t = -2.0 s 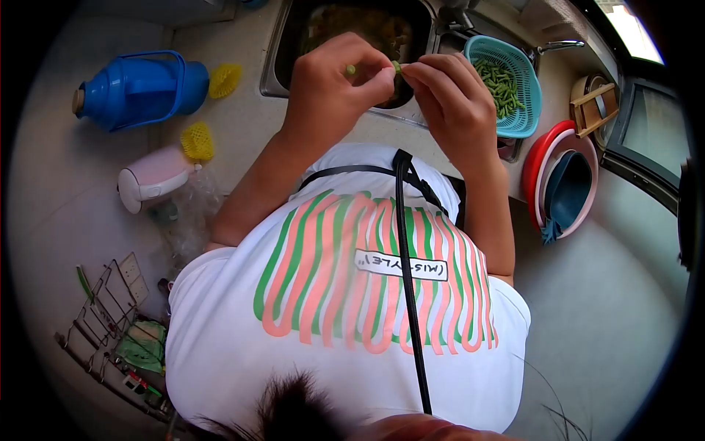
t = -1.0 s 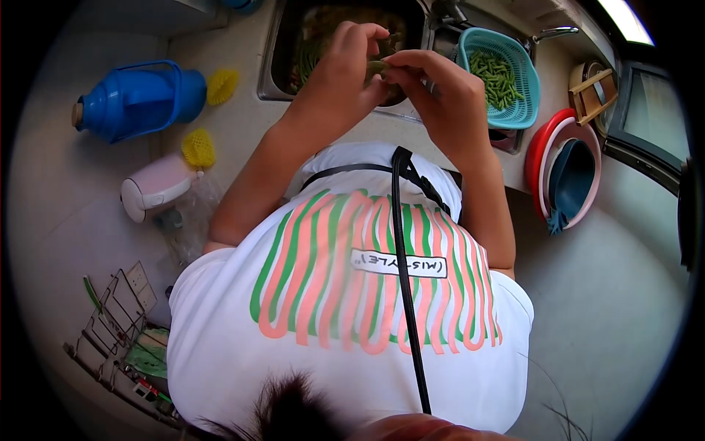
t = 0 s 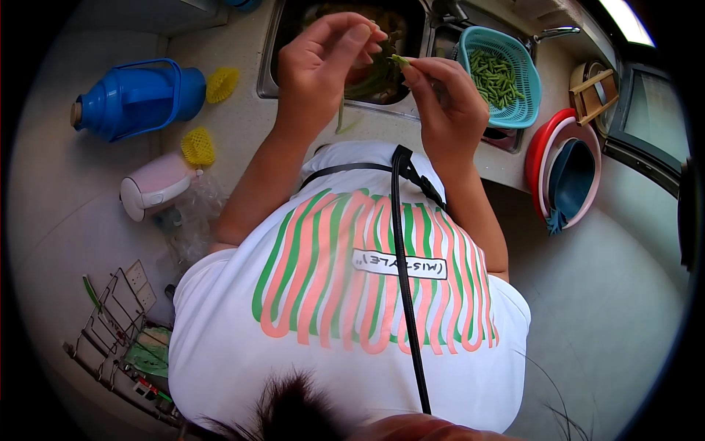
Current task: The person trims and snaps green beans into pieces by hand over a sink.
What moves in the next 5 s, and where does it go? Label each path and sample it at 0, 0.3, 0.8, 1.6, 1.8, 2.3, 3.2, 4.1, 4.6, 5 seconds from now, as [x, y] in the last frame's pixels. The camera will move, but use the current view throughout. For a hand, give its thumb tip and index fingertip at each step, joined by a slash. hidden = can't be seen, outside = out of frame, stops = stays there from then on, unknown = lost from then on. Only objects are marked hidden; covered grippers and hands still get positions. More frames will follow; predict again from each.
long green bean: [344, 94] [338, 58] [346, 70] [331, 61] [353, 60] [382, 58] [344, 99] [343, 66] [338, 68] [325, 64]
left hand: [362, 32]/[373, 26] [379, 60]/[386, 53] [387, 66]/[385, 59] [377, 65]/[364, 58] [382, 72]/[362, 52] [377, 67]/[374, 51] [352, 39]/[364, 37] [367, 60]/[363, 57] [379, 71]/[380, 60] [366, 64]/[363, 45]
right hand: [408, 74]/[410, 65] [419, 74]/[417, 58] [409, 75]/[410, 59] [503, 67]/[516, 53] [481, 67]/[487, 51] [411, 68]/[412, 58] [393, 76]/[393, 62] [398, 73]/[395, 57] [411, 73]/[409, 58] [415, 57]/[411, 50]

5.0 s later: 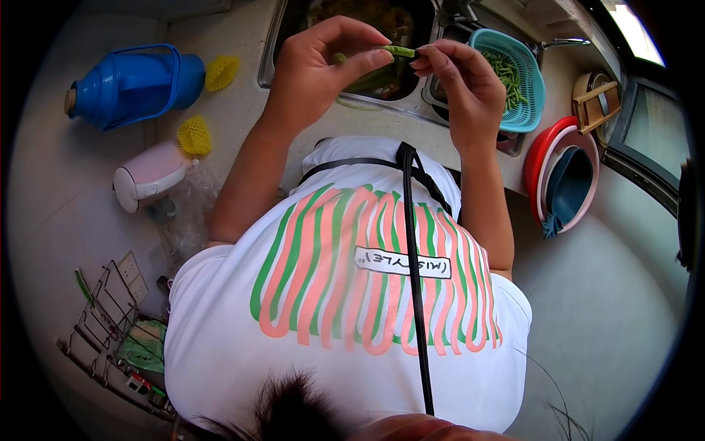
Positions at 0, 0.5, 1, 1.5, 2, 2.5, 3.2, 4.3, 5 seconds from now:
long green bean: [340, 58] [364, 50] [387, 41] [382, 50] [366, 74] [348, 62] [350, 52] [350, 57] [372, 50]
left hand: [384, 62]/[382, 41] [366, 60]/[361, 39] [377, 55]/[381, 34] [376, 59]/[378, 44] [371, 40]/[380, 34] [364, 43]/[375, 41] [373, 54]/[372, 50] [351, 47]/[356, 37] [371, 74]/[381, 41]
right hand: [435, 59]/[431, 52] [516, 65]/[514, 58] [442, 55]/[446, 44] [402, 58]/[400, 48] [387, 59]/[395, 56] [391, 65]/[394, 47] [395, 65]/[397, 53] [515, 76]/[524, 70] [373, 65]/[381, 42]

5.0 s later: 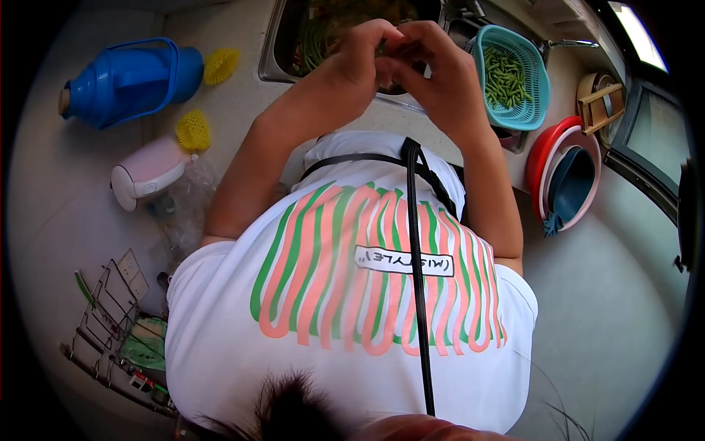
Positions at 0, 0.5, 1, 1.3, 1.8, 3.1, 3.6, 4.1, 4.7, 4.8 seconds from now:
long green bean: [383, 46] [392, 50] [332, 52] [359, 24] [375, 22] [369, 35] [376, 55] [383, 53] [365, 17] [365, 21]
left hand: [380, 70]/[393, 37] [385, 62]/[385, 47] [382, 61]/[386, 48] [382, 65]/[385, 55] [368, 28]/[373, 19] [379, 53]/[382, 38] [380, 63]/[369, 36] [378, 62]/[379, 48] [379, 65]/[384, 53] [374, 66]/[379, 54]
right hand: [384, 63]/[393, 39] [422, 46]/[414, 33] [410, 60]/[410, 52] [405, 68]/[403, 67] [404, 62]/[406, 51] [540, 81]/[544, 73] [405, 62]/[403, 43] [413, 66]/[416, 53] [421, 73]/[422, 60] [417, 74]/[417, 61]

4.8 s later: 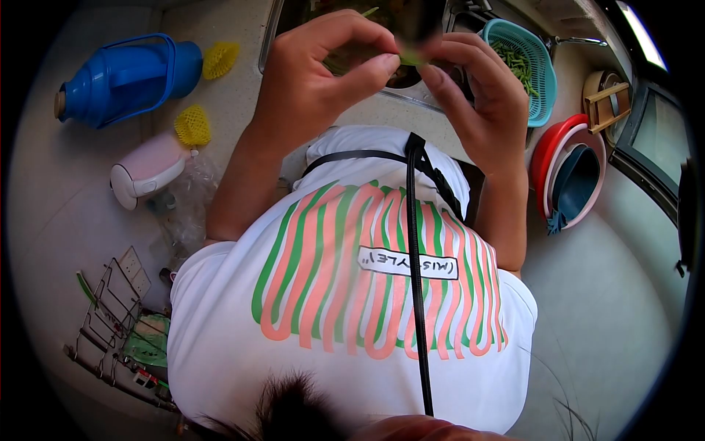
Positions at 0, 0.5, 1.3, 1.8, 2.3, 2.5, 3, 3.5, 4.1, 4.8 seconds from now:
long green bean: [370, 14] [394, 62] [378, 50] [371, 34] [364, 20] [364, 28] [371, 37] [389, 58] [369, 57] [426, 51]
short green bean piece: hidden hidden hidden [411, 42] [416, 48] [406, 49] [399, 45] [419, 73] [471, 69] [473, 80]
left hand: [379, 62]/[385, 50] [380, 63]/[389, 57] [387, 59]/[390, 50] [388, 34]/[395, 20] [373, 30]/[384, 15] [388, 43]/[388, 38] [394, 47]/[389, 42] [410, 68]/[404, 66] [387, 64]/[384, 64] [466, 60]/[451, 60]
right hand: [425, 71]/[426, 58] [420, 75]/[419, 64] [418, 70]/[423, 59] [416, 60]/[425, 47] [435, 56]/[419, 43] [416, 62]/[413, 48] [414, 57]/[413, 46] [432, 80]/[429, 66] [495, 73]/[490, 59] [493, 79]/[488, 65]

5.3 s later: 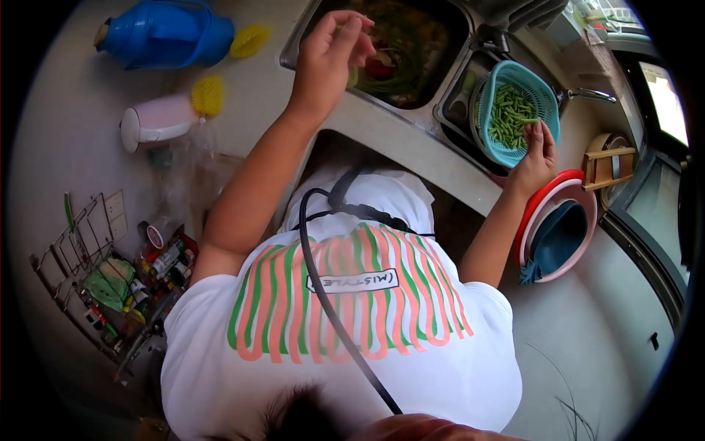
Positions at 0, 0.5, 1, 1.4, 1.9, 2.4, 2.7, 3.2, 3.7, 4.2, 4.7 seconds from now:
long green bean: [354, 66] [356, 42] [370, 28] [365, 38] [394, 68] [291, 44] [294, 35] [363, 15] [372, 37] [377, 40] [398, 33]
short green bean piece: hidden hidden hidden hidden hidden hidden hidden [389, 44] [402, 49] [435, 54] hidden
left hand: [359, 23]/[372, 23] [356, 53]/[375, 39] [369, 40]/[372, 27] [359, 59]/[357, 49] [389, 76]/[389, 61] [379, 75]/[380, 61] [376, 63]/[376, 54] [353, 18]/[367, 13] [389, 49]/[388, 44] [388, 45]/[386, 45] [393, 45]/[405, 27]
right hand: [539, 127]/[539, 121] [456, 76]/[462, 62] [393, 82]/[386, 67] [374, 74]/[369, 61] [414, 77]/[411, 65] [404, 73]/[402, 66] [403, 68]/[399, 60] [390, 56]/[396, 48] [410, 66]/[405, 47] [450, 52]/[453, 46] [508, 81]/[527, 71]

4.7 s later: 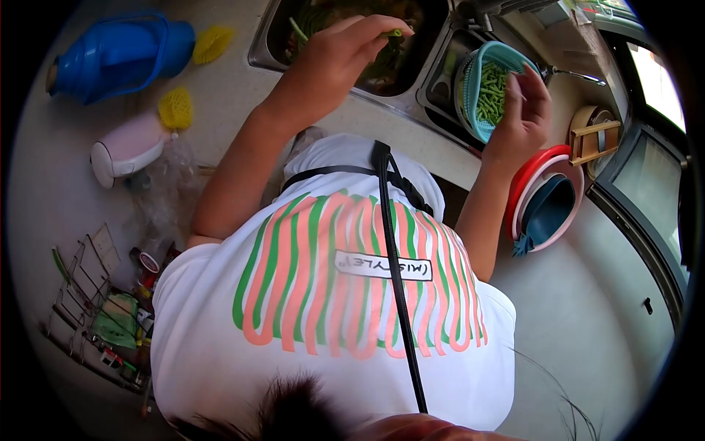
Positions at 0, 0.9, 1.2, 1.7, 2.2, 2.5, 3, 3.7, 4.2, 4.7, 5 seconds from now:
long green bean: [391, 33] [385, 38] [345, 23] [360, 35] [367, 45] [350, 36] [381, 49] [378, 47] [379, 46] [354, 27] [362, 40]
short green bean piece: hidden hidden [390, 40] [394, 41] [388, 45] [430, 48] hidden hidden hidden hidden hidden
left hand: [387, 48]/[399, 26] [377, 42]/[378, 33] [348, 12]/[357, 5] [380, 44]/[382, 35] [382, 48]/[379, 38] [369, 40]/[366, 41] [375, 52]/[385, 47] [366, 53]/[369, 41] [372, 47]/[371, 38] [368, 40]/[369, 33] [379, 47]/[377, 39]
right hand: [506, 80]/[526, 68] [399, 53]/[406, 43] [391, 58]/[400, 47] [399, 56]/[402, 43] [398, 58]/[399, 50] [451, 55]/[445, 41] [511, 79]/[510, 72] [413, 57]/[412, 42] [403, 58]/[399, 47] [397, 62]/[397, 47] [395, 61]/[396, 44]

